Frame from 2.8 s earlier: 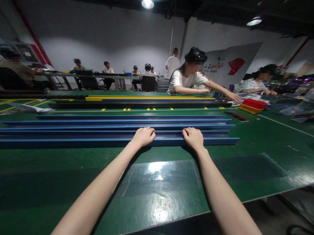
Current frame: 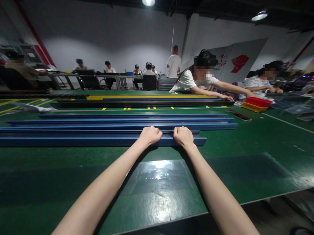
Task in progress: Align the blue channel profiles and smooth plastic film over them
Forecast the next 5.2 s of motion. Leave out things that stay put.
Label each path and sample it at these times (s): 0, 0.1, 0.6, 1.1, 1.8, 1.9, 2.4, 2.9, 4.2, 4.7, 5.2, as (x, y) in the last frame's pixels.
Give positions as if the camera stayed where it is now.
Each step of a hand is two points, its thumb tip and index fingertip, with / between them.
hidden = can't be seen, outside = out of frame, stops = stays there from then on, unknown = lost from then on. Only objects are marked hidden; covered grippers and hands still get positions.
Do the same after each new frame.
long blue channel profile: (102, 140) (103, 140) (102, 141) (100, 140) (90, 140) (89, 140) (87, 140) (90, 141) (97, 141) stops
left hand: (159, 131)/(157, 135) (159, 131)/(157, 135) (157, 132)/(155, 134) (154, 132)/(153, 133) (141, 131)/(142, 132) (142, 131)/(141, 133) (155, 131)/(156, 131) (161, 134)/(160, 134) stops
right hand: (176, 128)/(176, 134) (176, 128)/(176, 134) (174, 129)/(174, 135) (169, 131)/(171, 133) (167, 132)/(171, 133) (167, 132)/(171, 133) (167, 133)/(171, 133) (177, 130)/(177, 134) (185, 139)/(184, 139) stops

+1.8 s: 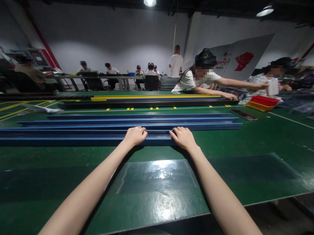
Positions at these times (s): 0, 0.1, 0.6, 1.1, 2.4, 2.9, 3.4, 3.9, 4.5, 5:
long blue channel profile: (96, 140) (94, 140) (93, 140) (96, 140) (102, 141) stops
left hand: (145, 131)/(145, 132) (145, 131)/(145, 133) (158, 131)/(159, 131) (164, 134)/(163, 134) (164, 134)/(163, 134) (164, 134)/(163, 134) (164, 135)/(163, 134) (165, 134)/(163, 134) (164, 134)/(164, 133) (167, 136)/(164, 139)
right hand: (170, 132)/(174, 133) (170, 132)/(174, 133) (170, 133)/(174, 133) (180, 130)/(180, 134) (189, 140)/(188, 139) (188, 139)/(187, 139) (187, 138)/(187, 139) (187, 138)/(186, 139) (188, 131)/(188, 136) (177, 134)/(178, 140)

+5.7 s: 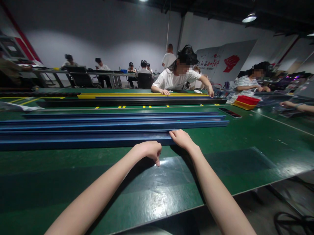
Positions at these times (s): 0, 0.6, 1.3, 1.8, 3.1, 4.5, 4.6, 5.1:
long blue channel profile: (90, 142) (89, 141) (86, 141) stops
clear plastic film sheet: (159, 174) (159, 172) (159, 141) (160, 138) (157, 135) (144, 136) stops
left hand: (159, 165)/(157, 161) (159, 162)/(158, 159) (155, 136)/(155, 139) (157, 131)/(155, 133) (146, 134)/(147, 133) (160, 134)/(160, 130) stops
right hand: (170, 132)/(171, 137) (170, 132)/(171, 138) (170, 126)/(173, 132) (166, 129)/(167, 130) (175, 125)/(173, 126) (166, 132)/(166, 129) stops

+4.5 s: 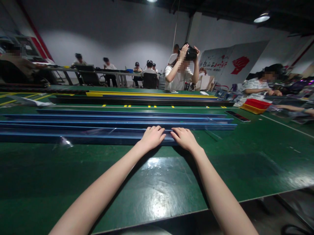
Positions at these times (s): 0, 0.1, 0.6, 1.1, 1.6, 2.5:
clear plastic film sheet: (150, 136) (150, 136) (149, 134) (152, 135) (154, 134) (158, 135)
left hand: (165, 134)/(165, 130) (166, 135)/(166, 130) (165, 134)/(166, 129) (160, 131)/(161, 130) stops
right hand: (171, 133)/(171, 130) (172, 133)/(172, 130) (172, 132)/(171, 128) (179, 131)/(177, 131) (170, 132)/(169, 130) (169, 132)/(168, 131)

